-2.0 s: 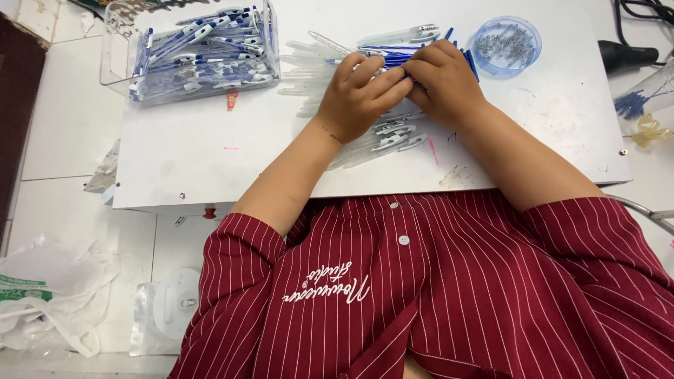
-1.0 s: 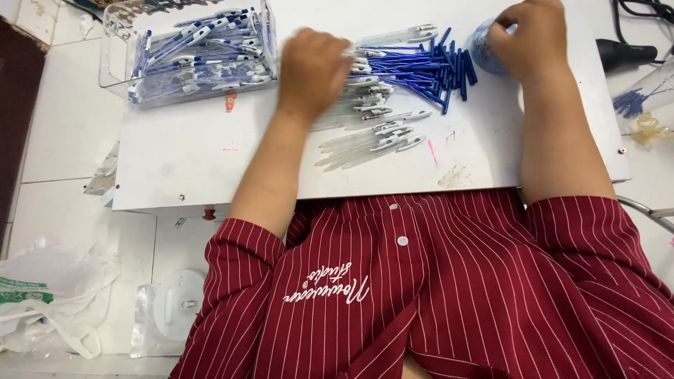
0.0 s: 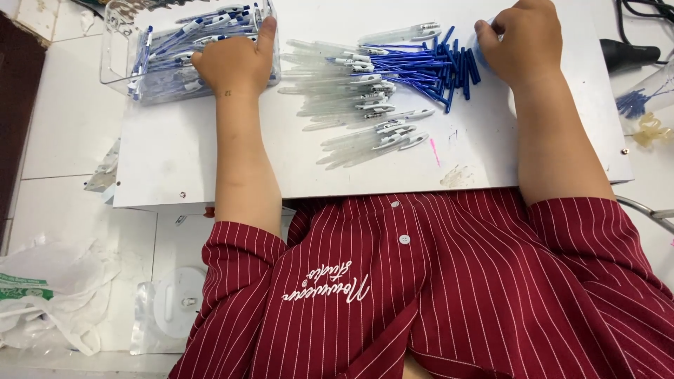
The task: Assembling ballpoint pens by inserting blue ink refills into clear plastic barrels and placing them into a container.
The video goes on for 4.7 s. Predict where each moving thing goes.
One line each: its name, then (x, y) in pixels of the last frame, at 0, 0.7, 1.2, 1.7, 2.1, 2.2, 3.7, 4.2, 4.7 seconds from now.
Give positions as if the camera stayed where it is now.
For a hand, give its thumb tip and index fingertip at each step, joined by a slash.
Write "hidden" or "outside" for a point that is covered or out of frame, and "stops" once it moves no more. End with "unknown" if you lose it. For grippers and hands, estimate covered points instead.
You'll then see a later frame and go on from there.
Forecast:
clear ballpoint pen with white clip: hidden (284, 44) (344, 81) (351, 76) (362, 67) (362, 68) (340, 61) (328, 50) (335, 51)
blue plastic pen plunger: hidden hidden hidden hidden hidden hidden (429, 43) (441, 30) hidden
thin blue ink refill: hidden hidden hidden hidden hidden hidden (387, 48) (370, 37) (397, 44)
left hand: (271, 19)/(253, 78) (336, 46)/(304, 19) (390, 76)/(406, 47) (387, 77)/(399, 55) (385, 75)/(401, 63) (387, 77)/(402, 63) (350, 69)/(381, 50) (326, 58)/(362, 35) (341, 59)/(376, 41)
right hand: (480, 21)/(494, 38) (430, 43)/(434, 39) (389, 92)/(393, 79) (406, 72)/(402, 66) (407, 74)/(411, 80) (411, 74)/(412, 80) (447, 30)/(449, 46) (467, 17)/(466, 36) (439, 38)/(435, 34)

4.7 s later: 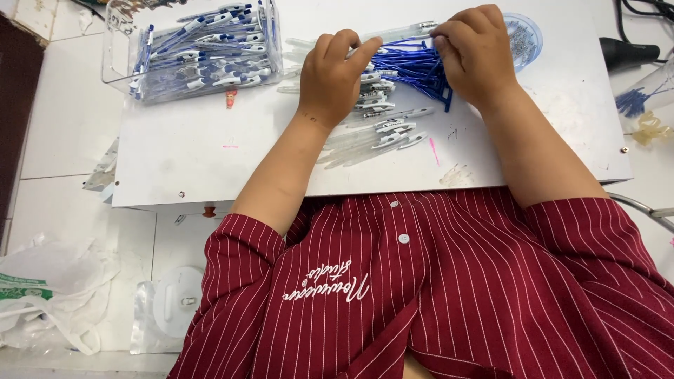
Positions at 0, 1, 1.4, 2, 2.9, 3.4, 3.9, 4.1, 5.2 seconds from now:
clear ballpoint pen with white clip: (335, 49) (343, 56) (356, 61) (354, 62) (334, 57) hidden hidden hidden hidden
clear ballpoint pen with white clip: hidden hidden hidden hidden hidden hidden hidden (228, 37) (353, 86)
left hand: (341, 58)/(376, 39) (365, 54)/(383, 49) (390, 65)/(399, 66) (378, 65)/(394, 64) (275, 19)/(260, 75) (284, 34)/(256, 76) (276, 19)/(260, 51) (270, 15)/(245, 8) (414, 131)/(427, 87)
right hand: (440, 37)/(436, 33) (406, 65)/(409, 55) (396, 73)/(400, 65) (393, 76)/(396, 72) (465, 21)/(473, 33) (465, 20)/(478, 34) (456, 25)/(466, 32) (458, 22)/(468, 11) (388, 99)/(401, 100)

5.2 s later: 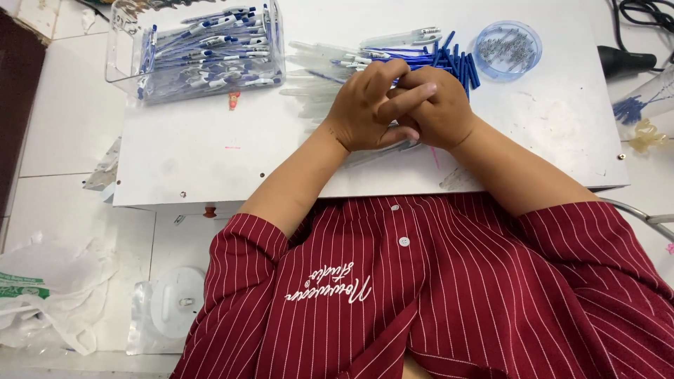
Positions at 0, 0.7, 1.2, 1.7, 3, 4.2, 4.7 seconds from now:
clear ballpoint pen with white clip: (356, 87) (361, 86) (341, 56) (333, 50) (357, 63) (341, 58) hidden
left hand: (417, 134)/(430, 90) (401, 81)/(394, 76) (361, 63)/(386, 50) (340, 58)/(371, 46) (382, 69)/(403, 65) (381, 69)/(387, 57) (236, 8)/(238, 29)
right hand: (390, 101)/(403, 103) (415, 75)/(414, 77) (445, 39)/(446, 46) (456, 44)/(451, 47) (398, 85)/(405, 71) (453, 32)/(456, 33) (488, 29)/(497, 30)

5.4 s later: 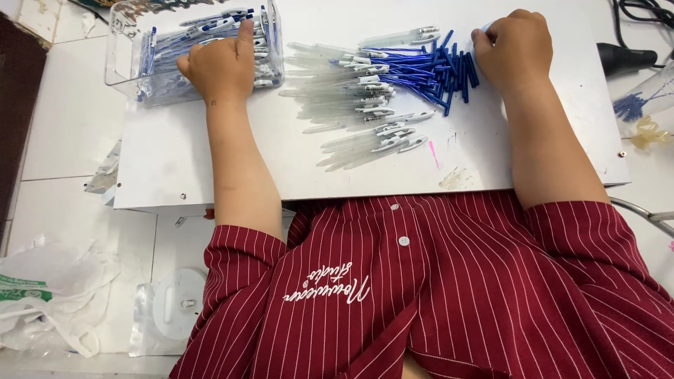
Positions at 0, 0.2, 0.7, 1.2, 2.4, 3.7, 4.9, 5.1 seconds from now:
clear ballpoint pen with white clip: hidden (212, 47) (187, 48) (337, 85) (353, 78) (358, 70) (337, 56) (337, 55)
left hand: (247, 23)/(243, 77) (242, 20)/(242, 69) (212, 22)/(220, 47) (408, 138)/(415, 87) (377, 72)/(388, 76) (388, 74)/(403, 73) (349, 68)/(374, 55) (345, 68)/(372, 55)
right hand: (479, 32)/(486, 52) (477, 27)/(486, 39) (465, 23)/(472, 32) (382, 121)/(379, 103) (409, 79)/(409, 82) (403, 88)/(406, 69) (449, 50)/(438, 61) (457, 49)/(443, 57)

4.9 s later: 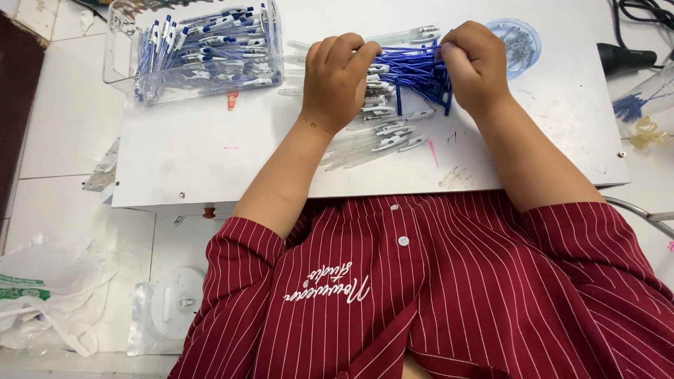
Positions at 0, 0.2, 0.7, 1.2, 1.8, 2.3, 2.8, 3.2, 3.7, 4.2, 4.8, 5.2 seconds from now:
clear ballpoint pen with white clip: (337, 53) (337, 52) (337, 51) (359, 62) (358, 38) (350, 49) (356, 60) (343, 60) hidden hidden hidden hidden
clear ballpoint pen with white clip: hidden hidden hidden hidden hidden hidden hidden hidden hidden hidden (235, 34) (333, 80)
left hand: (349, 65)/(374, 52) (345, 66)/(372, 52) (346, 55)/(375, 49) (393, 67)/(407, 70) (390, 66)/(404, 72) (383, 65)/(401, 65) (381, 65)/(401, 63) (384, 72)/(384, 60) (271, 21)/(268, 69) (274, 21)/(257, 76) (283, 18)/(258, 45) (378, 67)/(393, 59)
right hand: (450, 47)/(439, 59) (458, 47)/(443, 55) (442, 59)/(427, 63) (397, 83)/(400, 74) (404, 81)/(400, 72) (402, 78)/(399, 69) (408, 72)/(407, 68) (473, 31)/(470, 29) (493, 32)/(499, 30) (487, 26)/(491, 31) (481, 12)/(487, 21) (397, 82)/(401, 64)

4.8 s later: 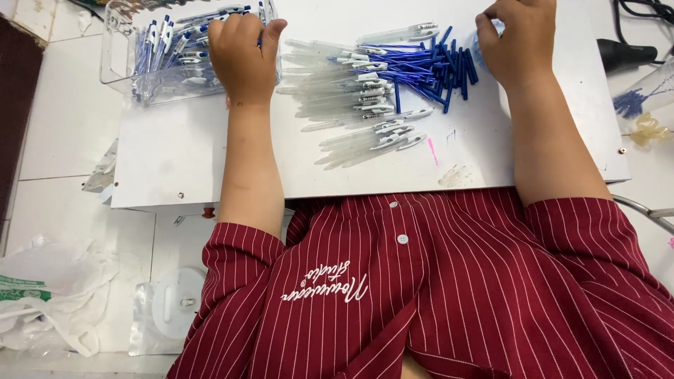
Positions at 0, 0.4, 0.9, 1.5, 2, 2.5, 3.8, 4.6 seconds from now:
clear ballpoint pen with white clip: (234, 37) (331, 81) (345, 94) (355, 76) (350, 84) (363, 72) (345, 60) (352, 70)
left hand: (282, 21)/(257, 48) (376, 68)/(391, 61) (389, 81)/(407, 61) (381, 75)/(382, 67) (375, 83)/(382, 80) (369, 80)/(405, 60) (350, 68)/(393, 45) (363, 77)/(402, 64)
right hand: (479, 13)/(485, 22) (395, 83)/(399, 65) (379, 103)/(381, 93) (409, 67)/(409, 66) (405, 77)/(409, 83) (416, 66)/(416, 68) (476, 11)/(471, 42) (412, 66)/(413, 64)

